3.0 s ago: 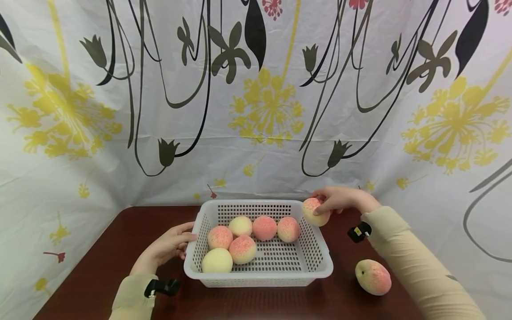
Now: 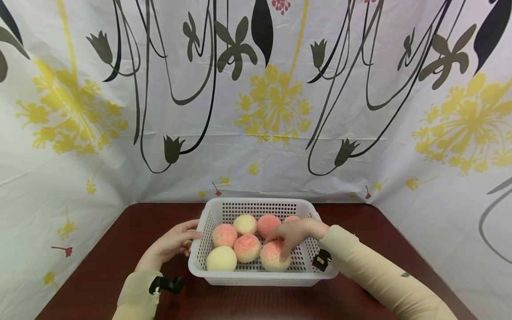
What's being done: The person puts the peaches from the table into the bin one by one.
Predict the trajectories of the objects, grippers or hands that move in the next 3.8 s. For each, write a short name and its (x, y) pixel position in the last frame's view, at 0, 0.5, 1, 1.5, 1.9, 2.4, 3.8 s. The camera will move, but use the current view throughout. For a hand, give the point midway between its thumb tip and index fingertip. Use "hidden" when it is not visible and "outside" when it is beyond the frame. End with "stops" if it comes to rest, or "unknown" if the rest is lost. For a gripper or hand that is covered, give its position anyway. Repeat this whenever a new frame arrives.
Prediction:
pink and yellow peach: (275, 256) (272, 260) (270, 263) (268, 264) stops
right hand: (279, 253) (275, 257) (274, 259) (274, 260) (273, 260) (273, 260) (327, 224)

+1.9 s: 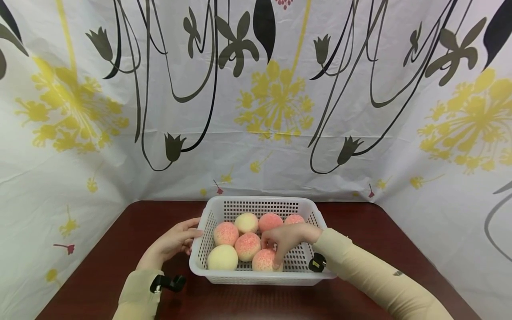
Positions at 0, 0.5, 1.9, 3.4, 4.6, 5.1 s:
creased peach with stem dimple: (381, 283) (381, 283) (381, 283) (383, 279) (379, 273) (378, 258)
right hand: (274, 259) (274, 259) (329, 223) (380, 272) (378, 269) (377, 254)

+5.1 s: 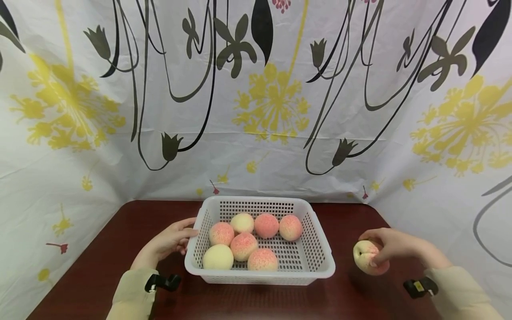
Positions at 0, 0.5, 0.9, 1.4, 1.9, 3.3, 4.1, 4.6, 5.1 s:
creased peach with stem dimple: (371, 257) (364, 237) (350, 227) (329, 221) (304, 223) (281, 237) (278, 242) stops
right hand: (370, 253) (363, 234) (350, 223) (329, 219) (304, 217) (282, 236) (279, 241) stops

